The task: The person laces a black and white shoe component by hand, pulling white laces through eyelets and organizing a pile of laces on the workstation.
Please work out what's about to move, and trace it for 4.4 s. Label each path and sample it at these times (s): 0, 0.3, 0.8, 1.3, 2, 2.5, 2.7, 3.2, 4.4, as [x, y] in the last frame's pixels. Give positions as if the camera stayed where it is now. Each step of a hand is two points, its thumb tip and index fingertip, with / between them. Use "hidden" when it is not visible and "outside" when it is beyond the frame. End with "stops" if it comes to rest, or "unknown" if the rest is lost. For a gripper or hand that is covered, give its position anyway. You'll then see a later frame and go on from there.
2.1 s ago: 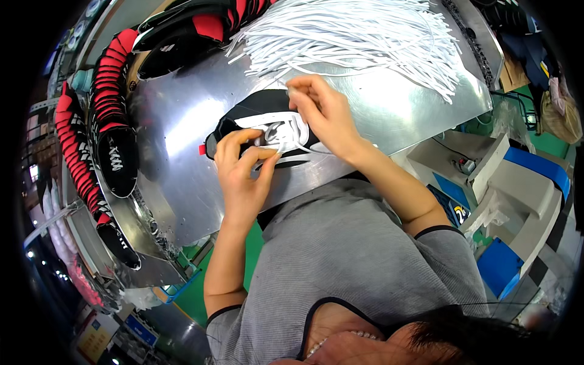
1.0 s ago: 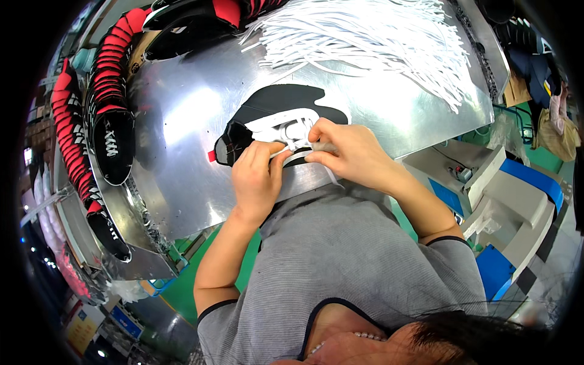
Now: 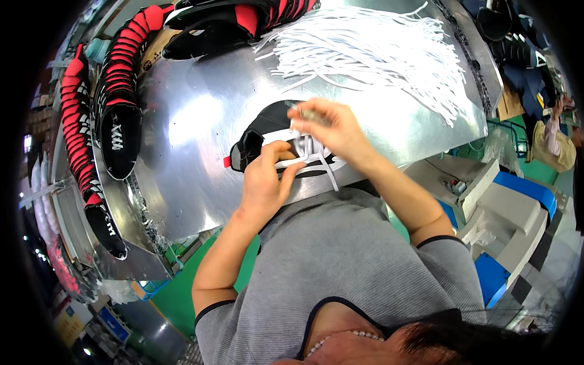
black and white shoe upper: [285, 141] [282, 146] [284, 143] [284, 143] [289, 130] [290, 115] [284, 114] [282, 112] [285, 130]
white shoelace: [312, 151] [307, 156] [309, 154] [308, 150] [307, 135] [310, 128] [305, 121] [304, 128] [308, 130]
small lacing awl: [310, 115] [304, 123] hidden hidden [327, 152] [335, 141] [330, 139] [326, 178] hidden
left hand: [301, 166]/[287, 149] [290, 141]/[276, 124] [287, 141]/[273, 124] [282, 147]/[276, 126] [300, 161]/[293, 143] [305, 146]/[303, 135] [300, 147]/[299, 135] [292, 141]/[291, 126] [302, 147]/[292, 141]
right hand: [296, 124]/[290, 114] [292, 131]/[290, 126] [303, 139]/[308, 135] [316, 134]/[320, 129] [322, 158]/[329, 153] [316, 144]/[317, 138] [308, 143]/[310, 140] [310, 189]/[309, 186] [326, 152]/[329, 146]

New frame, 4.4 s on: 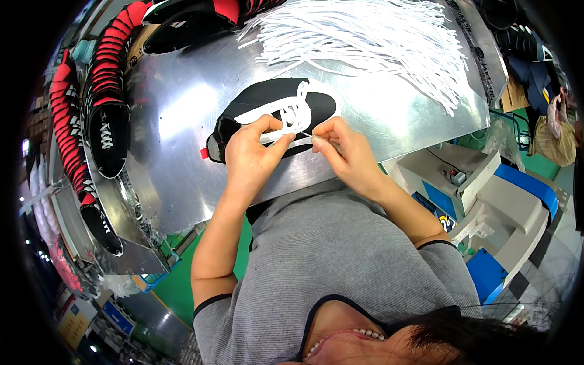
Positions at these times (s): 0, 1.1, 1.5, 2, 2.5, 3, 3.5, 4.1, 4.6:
black and white shoe upper: [270, 119] [275, 125] [270, 138] [275, 135] [284, 137] [282, 139] [274, 140] [276, 139] [281, 142]
white shoelace: [294, 119] [298, 131] [287, 147] [300, 140] [309, 140] [299, 144] [289, 152] [294, 147] [304, 160]
small lacing awl: hidden [337, 121] [326, 107] [312, 91] [470, 29] [350, 109] [302, 151] [310, 140] [326, 153]
left hand: [289, 137]/[279, 130] [284, 151]/[283, 147] [283, 158]/[284, 158] [288, 162]/[289, 160] [289, 162]/[289, 158] [285, 164]/[283, 160] [288, 165]/[288, 162] [291, 163]/[290, 159] [293, 167]/[292, 163]
right hand: [314, 142]/[318, 136] [332, 133]/[323, 117] [297, 144]/[292, 133] [294, 109]/[291, 97] [456, 27]/[461, 19] [327, 117]/[325, 111] [299, 160]/[293, 147] [302, 152]/[303, 137] [317, 166]/[313, 165]

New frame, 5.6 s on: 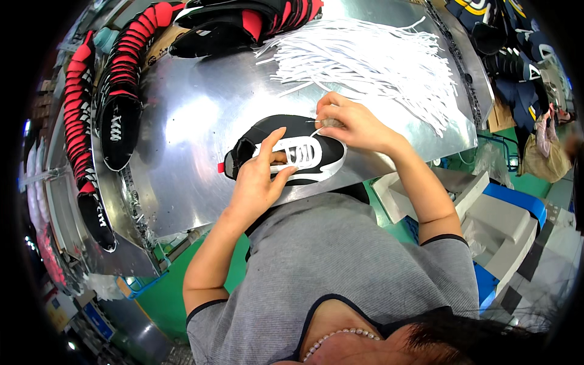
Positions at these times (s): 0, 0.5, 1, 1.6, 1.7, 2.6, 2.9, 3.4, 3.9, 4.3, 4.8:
white shoelace: [304, 151] [307, 153] [311, 167] [315, 163] [309, 159] [308, 169] [309, 171] [308, 174] [314, 167] [313, 170] [309, 160]
small lacing awl: [328, 122] [356, 110] [343, 121] [345, 116] [332, 130] [317, 154] [318, 154] [314, 154] [332, 156] [313, 157] hidden
left hand: [293, 168]/[282, 130] [295, 169]/[277, 130] [298, 181]/[284, 141] [298, 172]/[279, 137] [291, 161]/[277, 133] [295, 156]/[281, 136] [301, 159]/[286, 138] [304, 157]/[287, 138] [299, 158]/[284, 136] [301, 159]/[291, 138] [290, 150]/[285, 132]
right hand: [324, 129]/[321, 123] [345, 114]/[342, 112] [335, 110]/[321, 118] [329, 122]/[326, 120] [318, 137]/[306, 129] [308, 160]/[313, 145] [308, 163]/[315, 145] [304, 164]/[311, 145] [324, 160]/[328, 155] [315, 160]/[319, 156] [317, 152]/[323, 147]

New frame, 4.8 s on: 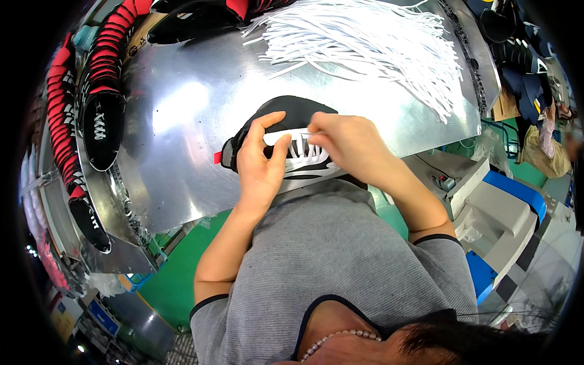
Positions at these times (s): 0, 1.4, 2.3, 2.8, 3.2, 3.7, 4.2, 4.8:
white shoelace: [304, 149] [293, 151] [295, 147] [293, 145] [293, 143] [304, 135] [301, 139] [291, 132]
small lacing awl: hidden [306, 151] [312, 153] [312, 148] [319, 193] [313, 168] [318, 156] [311, 139]
left hand: [283, 138]/[278, 117] [286, 147]/[281, 117] [282, 133]/[280, 111] [282, 130]/[281, 109] [275, 123]/[272, 103] [287, 164]/[284, 136] [284, 151]/[285, 144] [284, 158]/[279, 144]
right hand: [313, 140]/[320, 134] [310, 149]/[294, 145] [308, 152]/[296, 142] [301, 143]/[295, 138] [293, 209]/[291, 203] [293, 176]/[287, 167] [298, 157]/[303, 159] [290, 140]/[292, 138]

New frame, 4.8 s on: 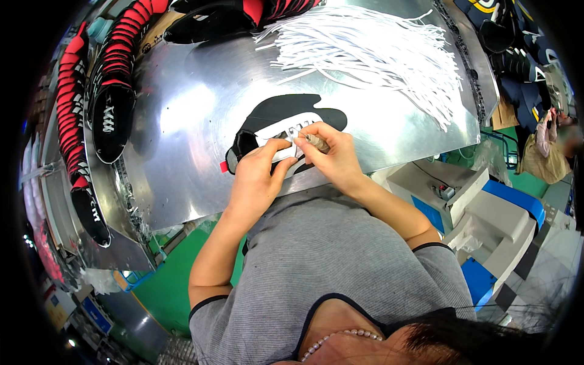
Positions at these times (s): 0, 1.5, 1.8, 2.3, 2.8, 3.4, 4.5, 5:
black and white shoe upper: [285, 133] [283, 136] [281, 136] [289, 138] [297, 151] [232, 171] [108, 132] [108, 132]
white shoelace: [297, 135] [295, 137] [291, 137] [302, 133] [310, 145] [249, 154] [106, 129] [106, 129]
small lacing awl: [316, 142] [307, 157] [299, 159] [308, 134] [317, 111] hidden hidden hidden
black and white shoe upper: [208, 25] [208, 25] [208, 25] [208, 25] [208, 25] [208, 25] [208, 25] [178, 49]
left hand: [289, 160]/[285, 147] [286, 162]/[288, 148] [286, 165]/[287, 150] [288, 160]/[290, 148] [296, 179]/[292, 165] [197, 195]/[212, 153] [153, 102]/[141, 90] [137, 75]/[139, 76]
right hand: [296, 143]/[298, 141] [302, 164]/[307, 158] [292, 163]/[295, 147] [339, 157]/[337, 148] [315, 115]/[313, 104] [259, 116]/[252, 109] [408, 14]/[412, 17] unknown

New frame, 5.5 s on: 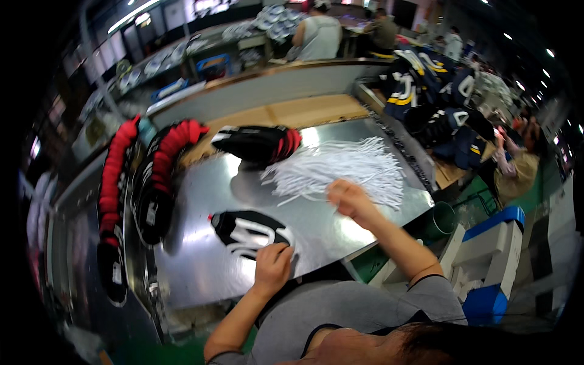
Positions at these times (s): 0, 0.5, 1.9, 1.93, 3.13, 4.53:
black and white shoe upper: [251, 234] [247, 233] [255, 231] [255, 230] [246, 230] [267, 234]
white shoelace: [315, 196] [251, 231] [286, 247] [286, 247] [260, 245] [291, 244]
left hand: [287, 258]/[291, 249] [229, 230]/[226, 224] [267, 230]/[269, 227] [266, 230]/[269, 227] [261, 240]/[261, 229] [281, 252]/[281, 245]
right hand: [331, 195]/[328, 191] [257, 238]/[258, 240] [274, 233]/[277, 237] [274, 234]/[277, 238] [289, 224]/[291, 211] [289, 252]/[291, 255]

